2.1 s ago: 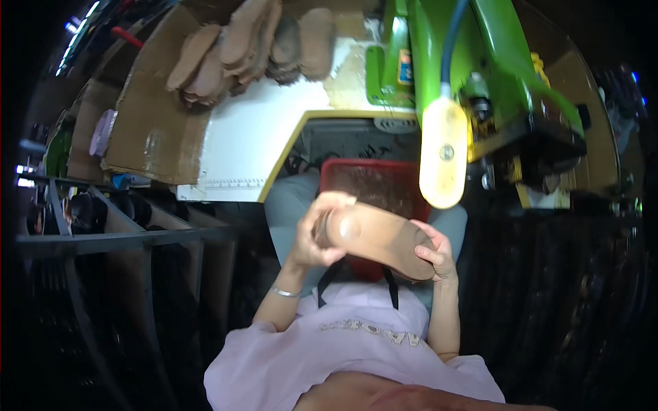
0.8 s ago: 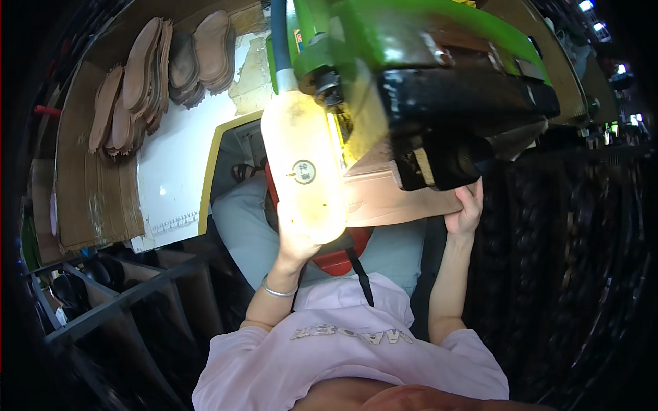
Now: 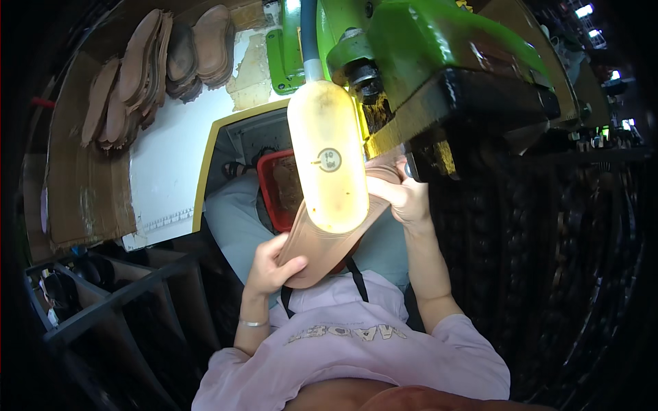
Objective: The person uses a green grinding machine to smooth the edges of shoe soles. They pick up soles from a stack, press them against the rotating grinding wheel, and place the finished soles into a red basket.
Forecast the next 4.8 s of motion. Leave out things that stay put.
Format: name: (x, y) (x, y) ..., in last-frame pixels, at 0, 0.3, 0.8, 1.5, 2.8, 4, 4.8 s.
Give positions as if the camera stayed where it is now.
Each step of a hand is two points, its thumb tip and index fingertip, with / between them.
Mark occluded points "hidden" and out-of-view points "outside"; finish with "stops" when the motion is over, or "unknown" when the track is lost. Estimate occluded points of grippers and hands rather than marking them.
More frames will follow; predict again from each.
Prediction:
tan shoe sole: (331, 234) (352, 230) (385, 227) (341, 201) (480, 75) hidden hidden
tan shoe sole: (213, 41) (213, 41) (213, 41) (213, 41) (213, 41) (222, 90) (369, 218)
left hand: (304, 258)/(305, 239) (344, 197)/(345, 183) (340, 215)/(335, 191) (276, 204)/(271, 181) (204, 81)/(180, 69) (208, 129)/(195, 122) (379, 185)/(377, 174)
right hand: (364, 184)/(369, 155) (362, 213)/(379, 177) (434, 263)/(435, 248) (422, 162)/(417, 148) (492, 118)/(506, 111) (395, 164)/(384, 162) (347, 271)/(349, 241)

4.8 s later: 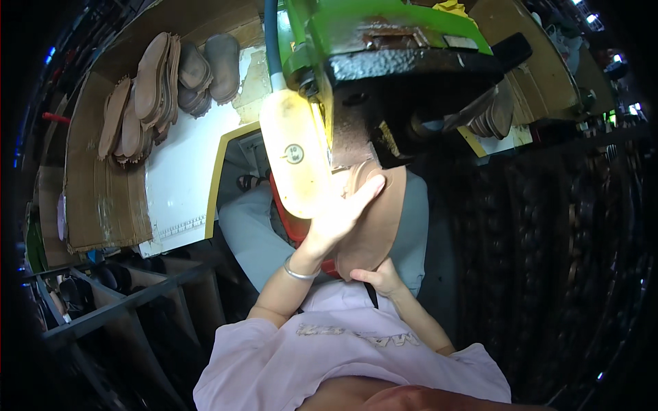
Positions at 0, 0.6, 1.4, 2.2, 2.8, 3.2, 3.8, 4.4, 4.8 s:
tan shoe sole: (370, 220) (396, 201) (322, 229) (359, 225) (388, 191) (395, 190) (341, 203) (323, 232) (366, 223)
left hand: (376, 186)/(375, 176) (352, 198)/(347, 196) (282, 265)/(283, 248) (363, 220)/(360, 200) (325, 198)/(324, 181) (349, 198)/(344, 182) (278, 206)/(277, 197) (299, 260)/(300, 246) (354, 197)/(354, 189)
right hand: (354, 274)/(357, 245) (461, 201)/(461, 180) (376, 191)/(377, 160) (397, 198)/(399, 183) (463, 169)/(461, 165) (476, 167)/(475, 160) (425, 180)/(430, 177) (362, 177)/(367, 161) (365, 239)/(370, 214)

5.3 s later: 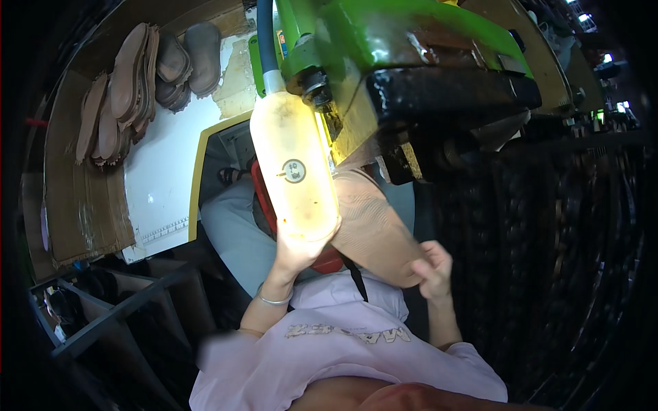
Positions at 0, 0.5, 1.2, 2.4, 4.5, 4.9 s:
tan shoe sole: (372, 228) (381, 194) (296, 227) (462, 61) hidden hidden
gray-brown shoe sole: (172, 58) (172, 58) (172, 58) (181, 57) (364, 192) (303, 215)
left hand: (333, 219)/(327, 190) (332, 200)/(325, 178) (239, 239)/(229, 232) (195, 76)/(176, 64) (321, 207)/(310, 182) (247, 232)/(241, 209)
right hand: (415, 263)/(416, 250) (454, 141)/(450, 132) (354, 181)/(357, 154) (453, 83)/(473, 85) (432, 156)/(435, 133) (383, 186)/(389, 151)

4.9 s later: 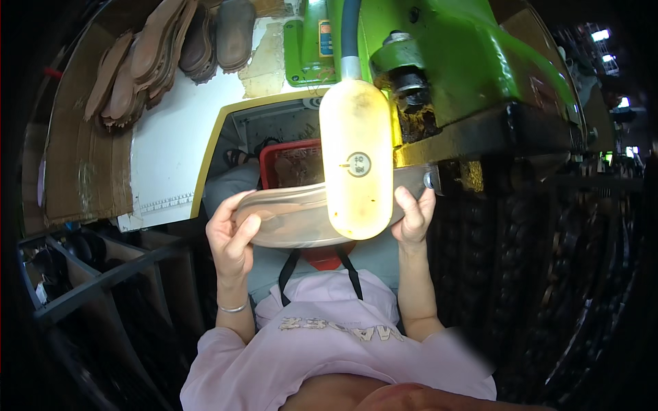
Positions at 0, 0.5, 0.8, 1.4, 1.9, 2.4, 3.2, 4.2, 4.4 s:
gray-brown shoe sole: (324, 211) (362, 233) (385, 232) (399, 203) (407, 210) (405, 207) (331, 224) (496, 87) (477, 67)
gray-brown shoe sole: (234, 33) (234, 33) (234, 33) (234, 33) (234, 33) (234, 33) (234, 33) (234, 33) (240, 18)
left hand: (256, 219)/(252, 193) (354, 219)/(354, 190) (366, 192)/(365, 181) (352, 210)/(341, 178) (387, 191)/(382, 170) (349, 209)/(341, 178) (266, 242)/(257, 235) (221, 68)/(210, 68) (232, 67)/(221, 67)
right hand: (399, 193)/(410, 159) (375, 195)/(389, 170) (369, 280)/(371, 260) (461, 206)/(459, 189) (404, 253)/(409, 231) (469, 211)/(469, 193) (384, 192)/(396, 161) (492, 131)/(503, 125) (462, 92)/(468, 97)

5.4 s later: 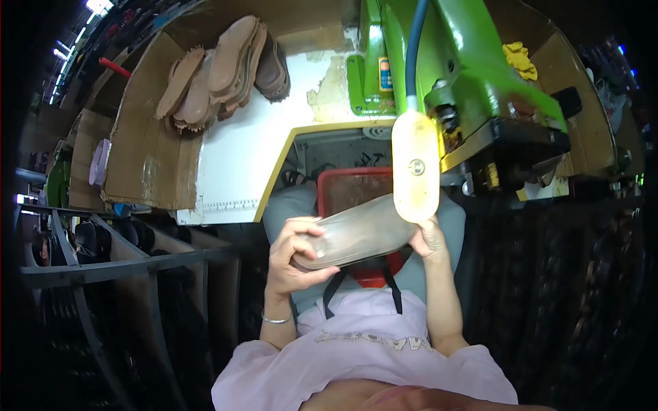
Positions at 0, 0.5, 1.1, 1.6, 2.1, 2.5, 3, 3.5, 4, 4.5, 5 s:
gray-brown shoe sole: (358, 232) (428, 231) (454, 227) (407, 211) (381, 232) (419, 237) (443, 241) (440, 216) (452, 230) (441, 216) (449, 221)
left hand: (335, 259)/(310, 245) (429, 206)/(421, 210) (411, 215)/(410, 203) (362, 213)/(362, 191) (326, 258)/(324, 247) (421, 211)/(422, 198) (406, 222)/(403, 209) (396, 221)/(393, 199) (417, 215)/(420, 209) (392, 224)/(387, 197) (402, 217)/(395, 207)
right hand: (418, 209)/(401, 202) (402, 278)/(405, 261) (509, 227)/(516, 213) (488, 194)/(487, 176) (423, 208)/(432, 179) (428, 220)/(443, 198) (468, 291)/(471, 278) (497, 213)/(497, 199) (483, 253)/(484, 239) (505, 210)/(503, 194) (475, 233)/(478, 220)

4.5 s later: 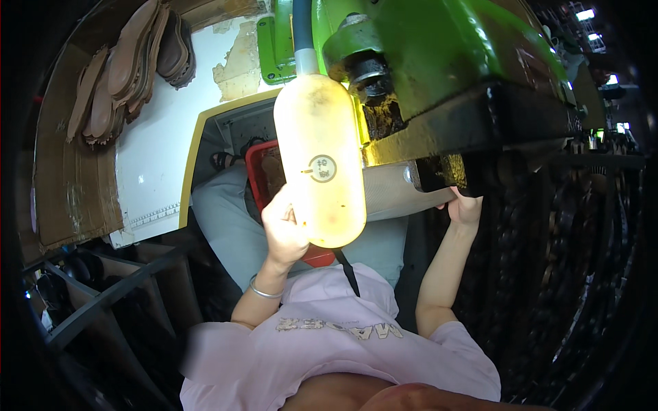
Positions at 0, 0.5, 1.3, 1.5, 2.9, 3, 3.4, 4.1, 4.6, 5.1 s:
gray-brown shoe sole: (378, 193) (390, 193) (369, 196) (352, 202) (523, 116) (508, 112) (496, 97) hidden hidden hidden
dark brown shoe sole: (174, 49) (174, 49) (174, 49) (174, 49) (174, 49) (174, 49) (175, 65) (265, 221) (363, 210) (384, 207)
left hand: (322, 208)/(312, 177) (334, 196)/(325, 186) (318, 200)/(309, 178) (292, 206)/(288, 187) (176, 80)/(166, 76) (181, 78)/(171, 75) (178, 79)/(168, 78) (218, 245)/(205, 257) (368, 192)/(362, 175) (344, 191)/(340, 176)
right hand: (454, 174)/(450, 155) (421, 199)/(423, 182) (450, 164)/(445, 143) (430, 167)/(430, 146) (516, 141)/(525, 141) (507, 132)/(513, 134) (507, 131)/(500, 130) (351, 186)/(326, 176) (343, 258)/(345, 229) (418, 235)/(428, 212)

